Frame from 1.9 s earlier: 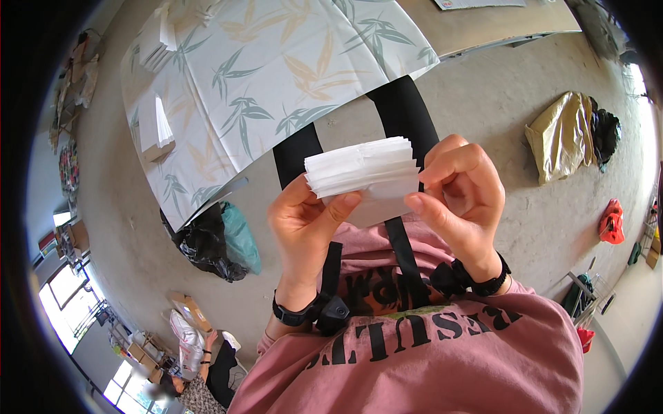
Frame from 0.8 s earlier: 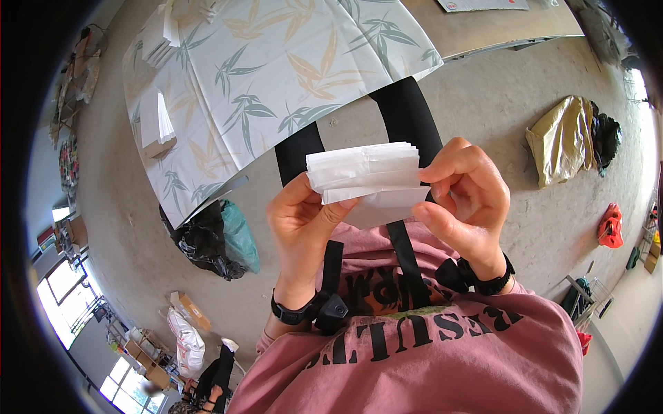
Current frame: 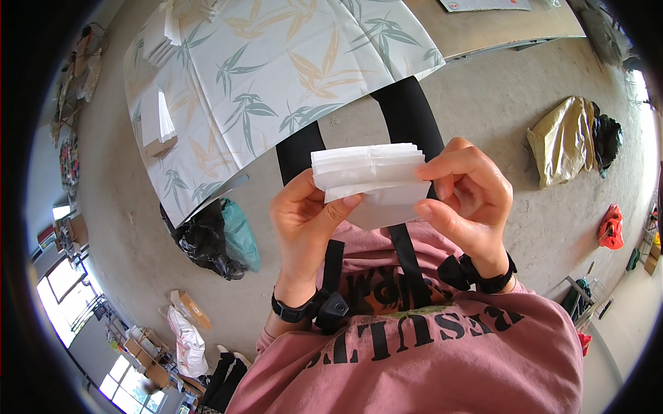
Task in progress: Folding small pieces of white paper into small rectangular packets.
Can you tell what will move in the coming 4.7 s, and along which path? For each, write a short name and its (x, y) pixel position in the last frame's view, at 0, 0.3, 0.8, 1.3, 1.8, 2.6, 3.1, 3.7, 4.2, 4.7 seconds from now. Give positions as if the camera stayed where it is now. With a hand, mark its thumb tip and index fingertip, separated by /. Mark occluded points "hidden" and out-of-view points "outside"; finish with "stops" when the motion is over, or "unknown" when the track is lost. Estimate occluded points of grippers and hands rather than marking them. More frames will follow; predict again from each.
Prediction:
left hand: (357, 196)/(345, 165) (286, 185)/(340, 167) (357, 197)/(350, 166) (303, 190)/(342, 170) (354, 197)/(349, 169) (350, 197)/(346, 169) (309, 191)/(340, 170) (275, 179)/(340, 163) (327, 187)/(335, 166) (356, 199)/(345, 169)
right hand: (416, 211)/(422, 174) (416, 210)/(421, 200) (419, 214)/(429, 170) (417, 223)/(426, 212) (414, 212)/(423, 181) (414, 217)/(425, 182) (418, 205)/(424, 197) (416, 215)/(419, 203) (418, 250)/(421, 239) (410, 215)/(420, 185)

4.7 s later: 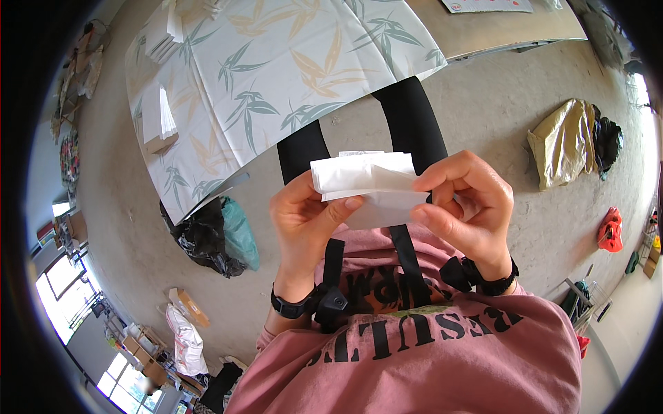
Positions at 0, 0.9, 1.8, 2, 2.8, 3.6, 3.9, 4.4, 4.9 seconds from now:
stack of long white paper strips: (368, 186) (369, 187) (364, 186) (367, 194) (355, 197) (220, 195) (188, 218) (174, 207) (201, 81)
left hand: (357, 197)/(348, 167) (336, 202)/(338, 173) (328, 204)/(339, 174) (342, 195)/(345, 181) (251, 194)/(343, 185) (290, 201)/(299, 187) (224, 205)/(255, 196) (194, 180)/(206, 166) (208, 97)/(211, 98)
right hand: (412, 214)/(422, 184) (414, 215)/(421, 198) (419, 208)/(421, 203) (427, 230)/(428, 214) (432, 233)/(423, 221) (314, 121)/(309, 112) (262, 167)/(255, 162) (277, 178)/(273, 172) (314, 62)/(312, 55)

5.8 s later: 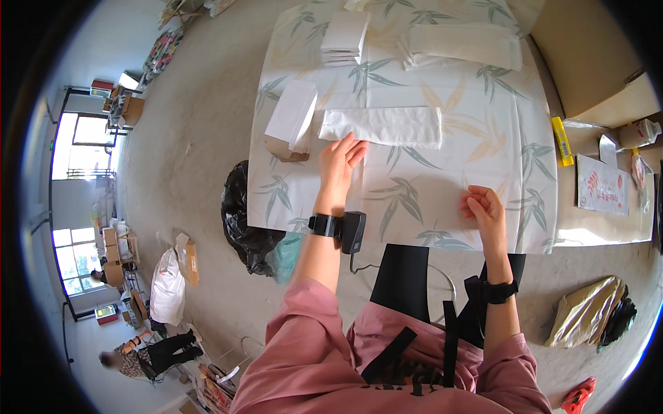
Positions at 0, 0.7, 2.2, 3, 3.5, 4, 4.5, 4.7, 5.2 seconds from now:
stack of long white paper strips: (380, 126) (386, 108) (391, 111) stops
single thin white paper strip: hidden hidden (389, 112) (430, 148) (437, 205) (444, 209) stops
left hand: (352, 135)/(353, 137) (374, 116)/(378, 120) (431, 123)/(432, 122) (437, 173)/(438, 166) (460, 235)/(464, 233) (469, 240)/(483, 230) (465, 229)/(467, 212) stops
right hand: (471, 199)/(470, 187) (466, 199)/(464, 193) (466, 199)/(463, 195) (458, 210)/(458, 203) (465, 249)/(468, 241) (476, 248)/(479, 238) (472, 243)/(474, 236) stops

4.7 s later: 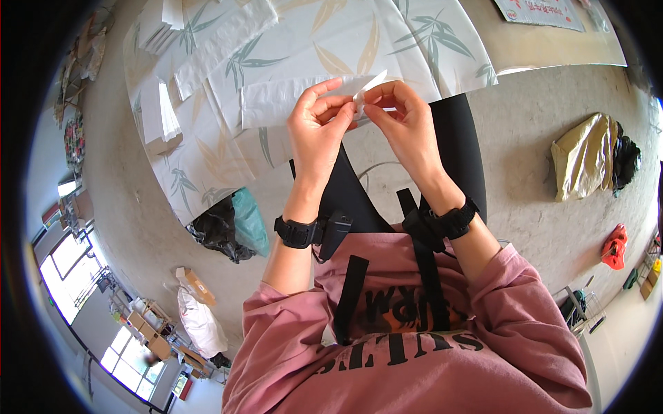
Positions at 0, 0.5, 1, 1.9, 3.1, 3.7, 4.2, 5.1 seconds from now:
single thin white paper strip: (309, 99) (309, 99) (304, 101) (315, 100) (315, 101) (315, 101) (323, 98) (325, 98)
left hand: (352, 103)/(342, 82) (353, 104)/(343, 79) (361, 107)/(352, 78) (371, 104)/(368, 72) (375, 105)/(367, 74) (378, 106)/(373, 74) (384, 117)/(393, 103) (389, 119)/(394, 105)
right hand: (370, 109)/(370, 102) (369, 108)/(372, 100) (371, 110)/(377, 94) (385, 100)/(395, 80) (390, 103)/(399, 81) (391, 103)/(404, 78) (410, 120)/(417, 106) (404, 116)/(400, 117)

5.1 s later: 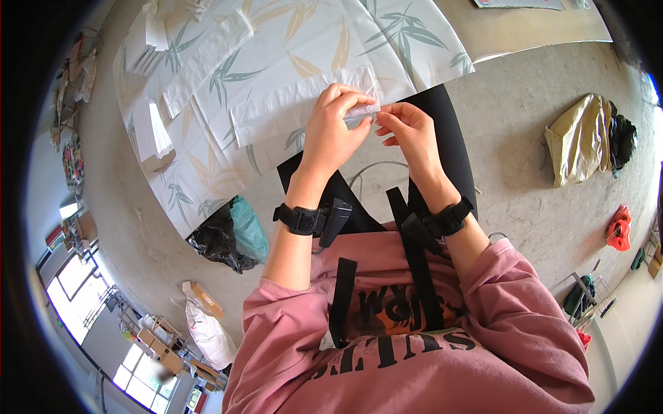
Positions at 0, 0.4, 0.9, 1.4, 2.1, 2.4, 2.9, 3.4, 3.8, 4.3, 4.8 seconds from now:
single thin white paper strip: (304, 105) (303, 105) (304, 104) (303, 104) (303, 104) (301, 104) (301, 104) (301, 104) (301, 104) (335, 103) (320, 95)
left hand: (368, 119)/(372, 104) (367, 119)/(371, 104) (369, 118)/(372, 105) (368, 120)/(372, 105) (363, 110)/(369, 103) (366, 109)/(367, 106) (363, 107)/(365, 102) (365, 107)/(367, 102) (363, 106)/(364, 102) (332, 89)/(337, 90) (285, 83)/(295, 79)

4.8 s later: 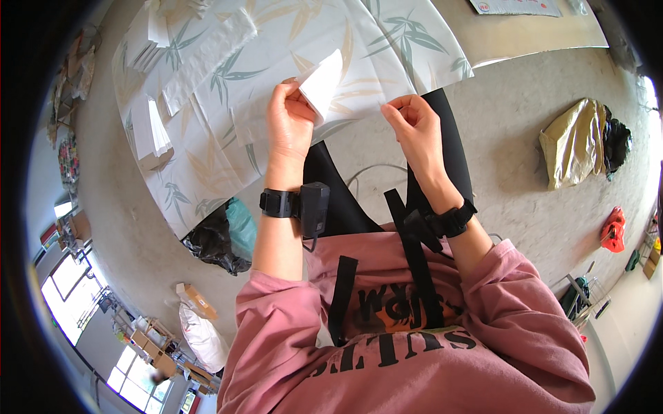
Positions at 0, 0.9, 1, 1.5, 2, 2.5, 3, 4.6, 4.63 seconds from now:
single thin white paper strip: (323, 95) (304, 96) (297, 102) (299, 107) (287, 98) (279, 91) (278, 97) (305, 74) (307, 74)
left hand: (289, 82)/(298, 79) (242, 106)/(249, 99) (220, 126)/(227, 119) (245, 121)/(223, 129) (236, 119)/(233, 122) (238, 127)/(223, 126) (227, 133)/(220, 132) (271, 128)/(249, 104) (271, 128)/(252, 103)
right hand: (385, 108)/(390, 111) (377, 89)/(389, 75) (380, 89)/(391, 74) (379, 88)/(390, 73) (364, 70)/(372, 52) (348, 60)/(355, 35) (349, 69)/(352, 43) (369, 32)/(355, 29) (373, 33)/(359, 29)

